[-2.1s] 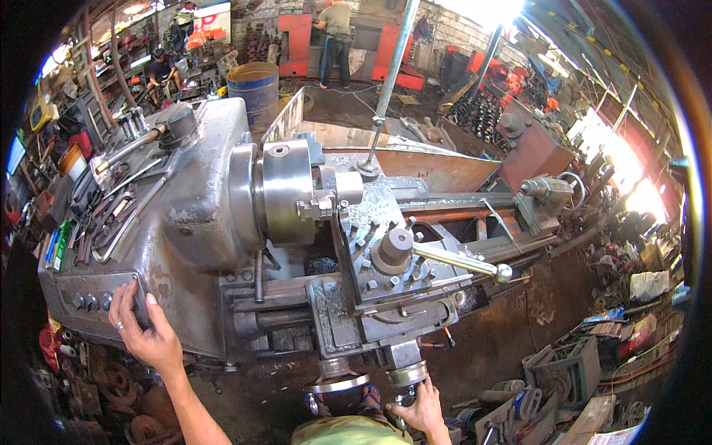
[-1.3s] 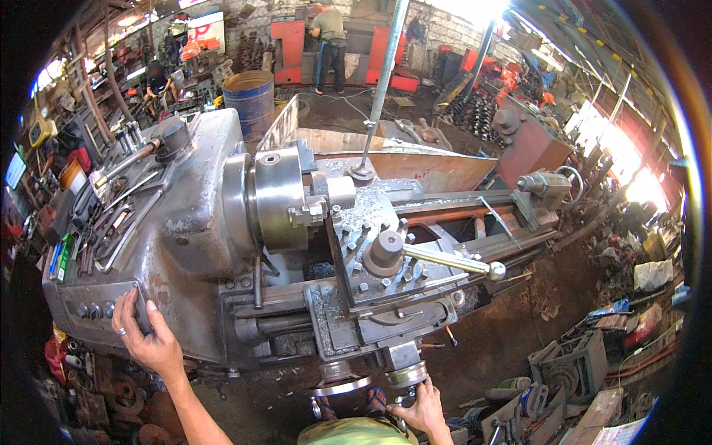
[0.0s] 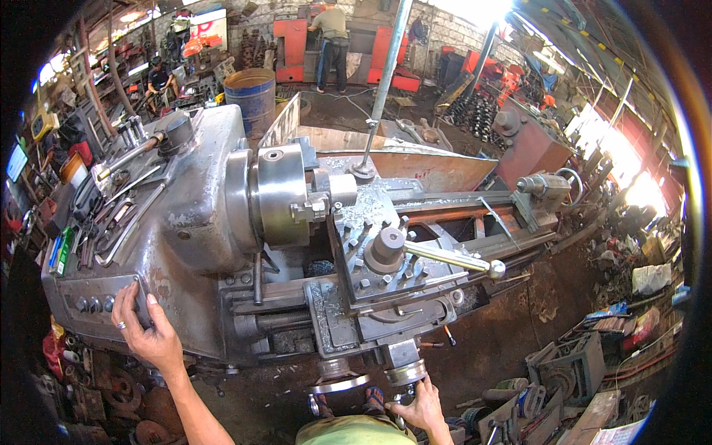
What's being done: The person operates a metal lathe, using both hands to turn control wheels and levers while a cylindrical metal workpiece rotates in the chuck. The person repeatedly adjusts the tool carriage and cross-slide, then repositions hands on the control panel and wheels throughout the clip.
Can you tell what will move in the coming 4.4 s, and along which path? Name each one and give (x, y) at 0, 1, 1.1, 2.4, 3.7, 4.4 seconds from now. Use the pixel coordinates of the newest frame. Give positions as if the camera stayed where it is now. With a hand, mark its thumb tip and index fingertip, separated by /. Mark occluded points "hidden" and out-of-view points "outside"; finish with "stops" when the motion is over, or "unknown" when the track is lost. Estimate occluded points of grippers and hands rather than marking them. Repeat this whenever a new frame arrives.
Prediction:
left hand: (145, 299)/(133, 286) (143, 301)/(131, 288) (142, 302)/(131, 288) (141, 298)/(129, 286) (141, 298)/(129, 285) (129, 284)/(115, 275)
right hand: (388, 406)/(416, 376) (386, 410)/(414, 380) (386, 411)/(414, 380) (384, 408)/(416, 378) (384, 408)/(415, 378) (405, 410)/(414, 403)

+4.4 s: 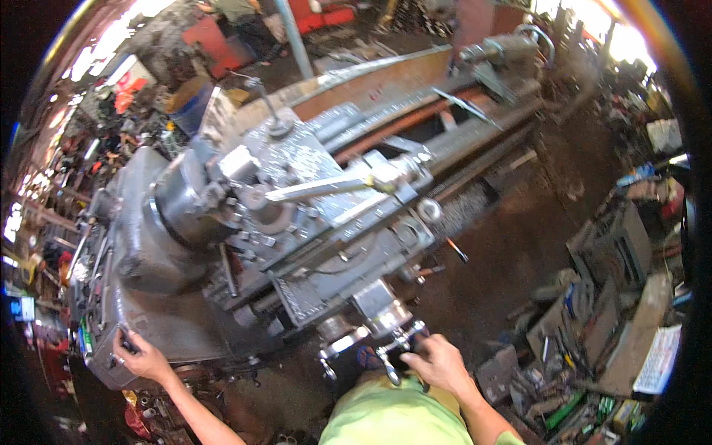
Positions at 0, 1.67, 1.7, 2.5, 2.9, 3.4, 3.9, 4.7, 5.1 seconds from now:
chrome cross-slide crank with dial: (398, 337) (400, 341) (400, 341) (400, 341) (400, 341) (405, 335) (412, 328) (417, 326) (405, 332)
orange lever with black tip: (458, 251) (456, 245) (456, 246) (447, 210) (452, 217) (448, 218) hidden hidden hidden
left hand: (127, 332)/(117, 331) (369, 441)/(367, 441) (371, 439)/(367, 440) (369, 430)/(363, 431) (342, 405)/(327, 402) (334, 363)/(315, 351) (339, 355)/(326, 343) stops
right hand: (404, 360)/(418, 348) (453, 257)/(459, 248) (456, 253)/(464, 242) (442, 217)/(452, 214) (447, 223)/(454, 209) (424, 348)/(424, 341) (409, 334)/(404, 342) (418, 344)/(434, 315) (402, 339)/(423, 301)

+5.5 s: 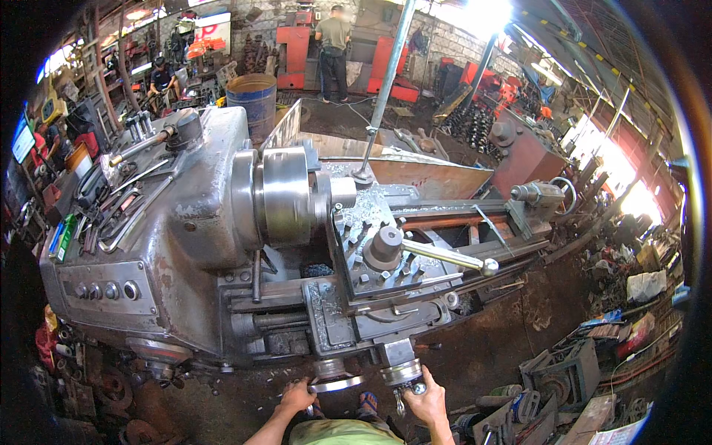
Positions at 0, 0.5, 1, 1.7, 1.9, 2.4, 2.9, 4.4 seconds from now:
right hand: (406, 390)/(426, 366) (410, 389)/(412, 372) (412, 388)/(408, 377) (416, 385)/(408, 383) (416, 382)/(405, 379) (379, 407)/(420, 377) (388, 405)/(416, 374) (393, 404)/(407, 382)

